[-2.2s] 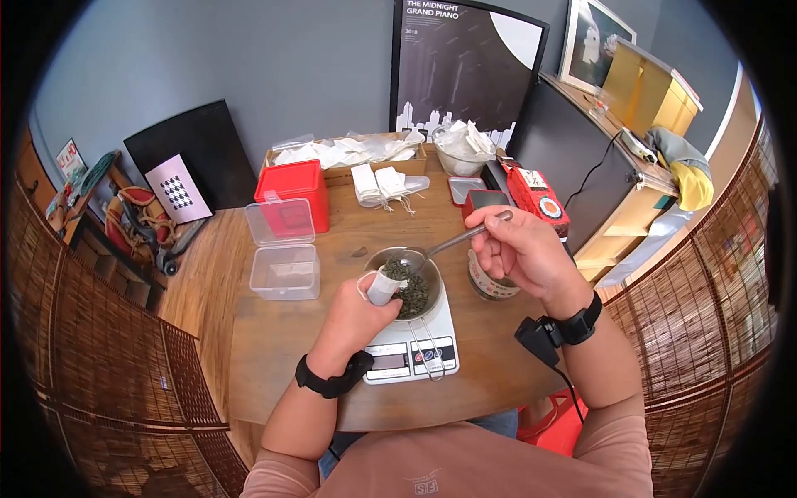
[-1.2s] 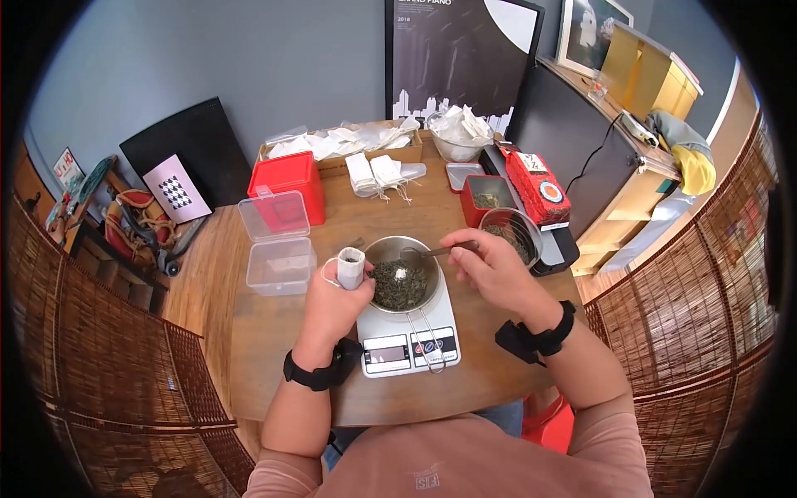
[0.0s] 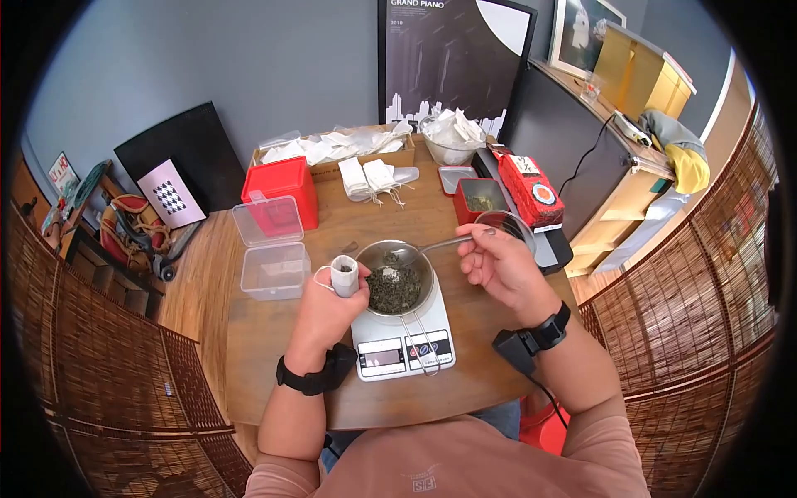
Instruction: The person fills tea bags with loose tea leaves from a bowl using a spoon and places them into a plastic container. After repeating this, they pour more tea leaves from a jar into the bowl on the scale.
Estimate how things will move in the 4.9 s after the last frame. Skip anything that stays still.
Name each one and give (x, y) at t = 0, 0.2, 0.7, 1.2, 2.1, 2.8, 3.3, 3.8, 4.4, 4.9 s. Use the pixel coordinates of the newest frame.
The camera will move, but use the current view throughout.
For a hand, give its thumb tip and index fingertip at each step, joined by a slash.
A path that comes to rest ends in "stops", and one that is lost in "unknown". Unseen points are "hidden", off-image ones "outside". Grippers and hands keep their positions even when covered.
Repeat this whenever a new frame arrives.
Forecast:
metal spoon: (437, 245) (449, 224) (432, 233) (424, 227) (424, 260) (420, 261) (434, 251) (444, 227) (436, 233) (438, 239)
white drawstring tea bag: (345, 276) (361, 280) (367, 284) (367, 282) (345, 269) (343, 268) (344, 265) (374, 278) stops
left hand: (368, 288)/(365, 279) (380, 296)/(377, 286) (390, 300)/(384, 290) (387, 298)/(382, 287) (361, 288)/(360, 262) (360, 284)/(358, 261) (364, 283)/(359, 260) (388, 298)/(385, 273) (387, 294)/(385, 274) (386, 291)/(382, 269)
right hand: (478, 229)/(460, 232) (494, 205)/(473, 207) (479, 200)/(456, 209) (455, 201)/(436, 210) (442, 254)/(431, 251) (440, 248)/(428, 252) (470, 235)/(455, 239) (496, 202)/(473, 206) (485, 217)/(465, 214) (483, 240)/(461, 231)

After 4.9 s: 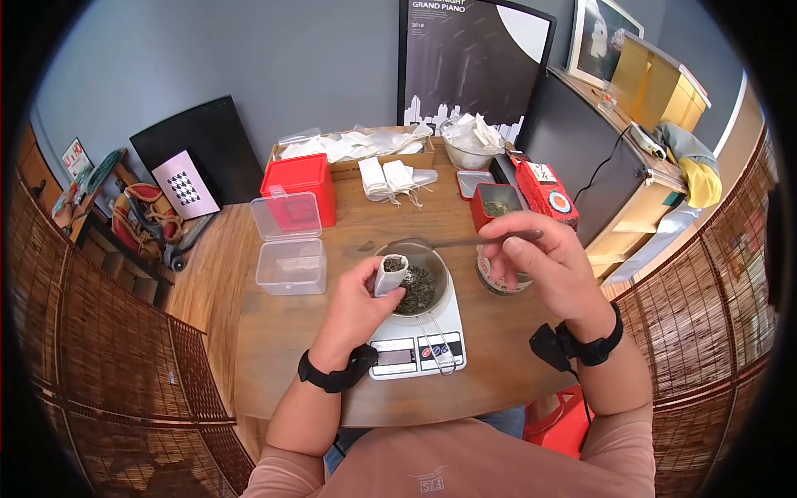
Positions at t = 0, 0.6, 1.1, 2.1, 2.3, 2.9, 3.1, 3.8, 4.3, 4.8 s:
metal spoon: (461, 242) (446, 254) (439, 277) hidden hidden hidden hidden (439, 284) (431, 264) (437, 269)
white drawstring tea bag: (391, 274) (372, 265) (360, 270) (378, 280) (380, 284) (386, 285) (385, 285) (356, 262) stops
left hand: (404, 291)/(400, 268) (387, 273)/(376, 250) (381, 276)/(376, 253) (412, 292)/(403, 263) (408, 291)/(401, 267) (409, 291)/(403, 273) (409, 290)/(403, 271) (377, 273)/(370, 252) (378, 275)/(372, 254) (380, 277)/(376, 255)
right hand: (505, 244)/(483, 234) (486, 251)/(471, 242) (462, 281)/(454, 269) (397, 276)/(392, 270) (399, 278)/(394, 272) (402, 275)/(401, 264) (404, 267)/(394, 257) (471, 302)/(472, 279) (446, 264)/(439, 259) (460, 268)/(451, 264)

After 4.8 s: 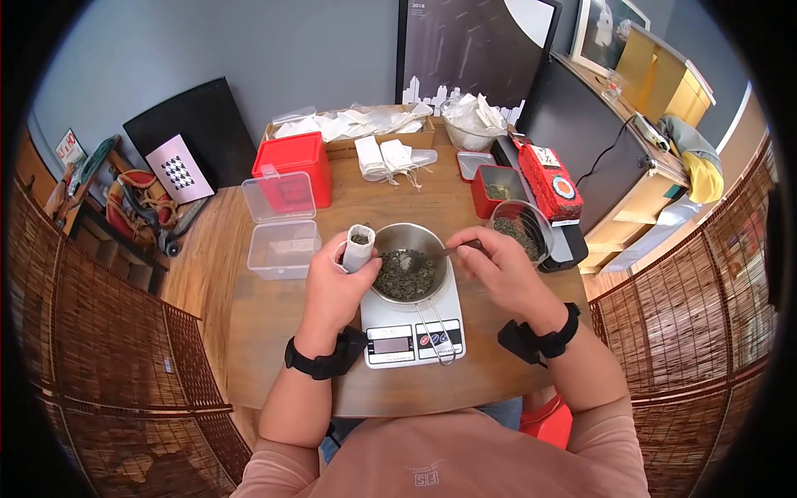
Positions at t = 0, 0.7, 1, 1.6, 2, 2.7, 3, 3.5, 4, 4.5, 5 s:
metal spoon: (437, 253) (450, 243) (466, 224) (462, 212) (459, 218) (459, 253) (467, 244) (463, 252) (459, 245) (451, 245) (436, 253)
white drawstring tea bag: (357, 248) (356, 248) (365, 251) (383, 260) (384, 261) (384, 263) (383, 262) (382, 264) (366, 270) (345, 257) (352, 253)
left hand: (377, 261)/(373, 238) (374, 262)/(372, 238) (383, 266)/(379, 251) (399, 276)/(397, 256) (401, 277)/(398, 259) (398, 277)/(396, 259) (400, 276)/(396, 255) (399, 274)/(394, 256) (391, 264)/(380, 251) (379, 257)/(369, 243) (381, 261)/(371, 248)
right hand: (462, 252)/(453, 249) (486, 227)/(473, 230) (513, 209)/(498, 210) (517, 189)/(498, 190) (512, 203)/(492, 200) (505, 269)/(485, 259) (510, 262)/(490, 253) (507, 269)/(489, 253) (496, 255)/(482, 243) (477, 247)/(466, 239) (458, 250)/(447, 248)

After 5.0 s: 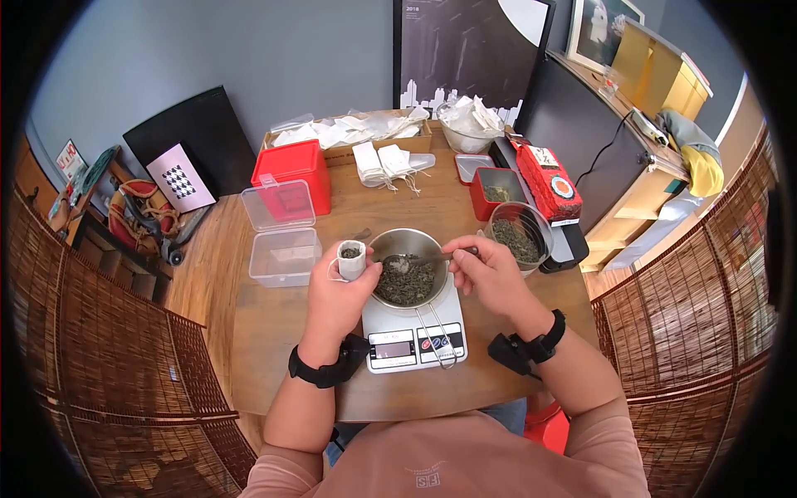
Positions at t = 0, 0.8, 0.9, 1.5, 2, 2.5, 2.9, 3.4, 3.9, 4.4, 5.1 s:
metal spoon: (435, 258) (464, 223) (465, 217) (454, 238) (468, 226) (444, 264) (436, 271) hidden hidden hidden hidden
white drawstring tea bag: (351, 260) (368, 266) (372, 267) (379, 272) (365, 270) (363, 270) (373, 271) (377, 272) (364, 266) (370, 270) (370, 286)
left hand: (380, 267)/(370, 254) (391, 275)/(385, 263) (395, 278)/(389, 265) (401, 282)/(397, 265) (394, 274)/(385, 271) (388, 272)/(380, 267) (381, 271)/(368, 253) (386, 277)/(366, 251) (405, 275)/(384, 247) (403, 273)/(387, 261) (389, 279)/(387, 277)
right hand: (457, 254)/(445, 252) (520, 210)/(502, 210) (528, 202)/(507, 202) (508, 234)/(487, 226) (519, 238)/(502, 222) (465, 266)/(455, 257) (451, 285)/(455, 268) (374, 292)/(382, 292) (375, 266)/(372, 262) (389, 268)/(386, 265) (394, 272)/(398, 278)

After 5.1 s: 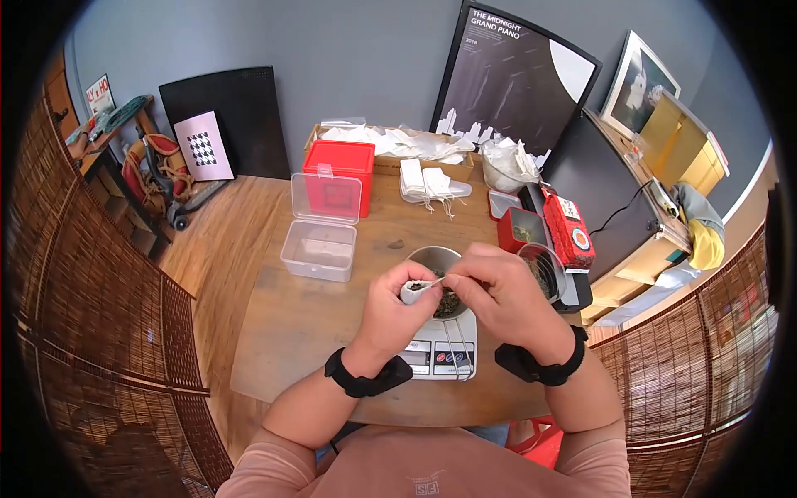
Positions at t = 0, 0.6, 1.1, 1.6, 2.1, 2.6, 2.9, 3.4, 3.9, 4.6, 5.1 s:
white drawstring tea bag: (415, 293) (440, 325) (405, 294) (305, 222) (300, 241) stops
left hand: (437, 289)/(436, 286) (452, 302)/(458, 310) (411, 267)/(421, 265) (302, 198)/(296, 204) (299, 214)/(288, 218) (304, 214)/(291, 218) (272, 216)/(259, 219) (222, 306)/(210, 301) (218, 321)/(208, 312) (284, 302)/(281, 304) (450, 192)/(444, 187)
right hand: (455, 282)/(455, 288) (494, 285)/(492, 292) (528, 295)/(523, 281) (576, 365)/(574, 363) (567, 373)/(565, 372) (561, 375)/(558, 374) (561, 373)/(558, 371) (564, 369)/(563, 362) (562, 368)/(561, 362) (556, 376)/(557, 371) (562, 384)/(567, 378)

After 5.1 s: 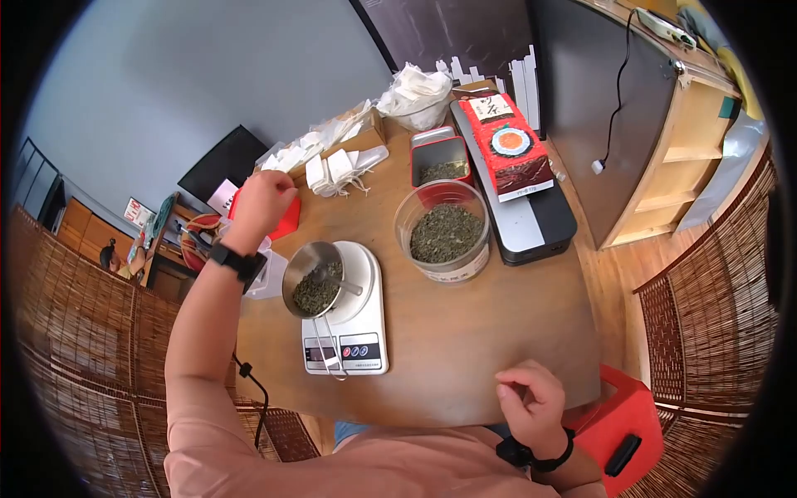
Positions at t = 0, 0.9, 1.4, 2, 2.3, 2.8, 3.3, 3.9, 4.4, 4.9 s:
white drawstring tea bag: hidden (336, 163) (303, 145) (239, 266) (221, 298) (234, 283) (249, 282) (249, 277) (250, 284) (266, 297)
left hand: (290, 192)/(287, 189) (332, 172)/(332, 172) (288, 150)/(288, 151) (226, 280)/(227, 282) (225, 311)/(222, 311) (243, 309)/(241, 308) (255, 295)/(250, 288) (260, 290)/(259, 293) (264, 295)/(266, 302) (274, 320)/(249, 299)
right hand: (502, 387)/(502, 379) (504, 386)/(503, 378) (499, 382)/(498, 375) (321, 414)/(319, 399) (225, 321)/(231, 302) (255, 303)/(258, 294) (255, 301)/(256, 293) (264, 299)/(266, 285) (274, 295)/(273, 287) (289, 290)/(297, 288)

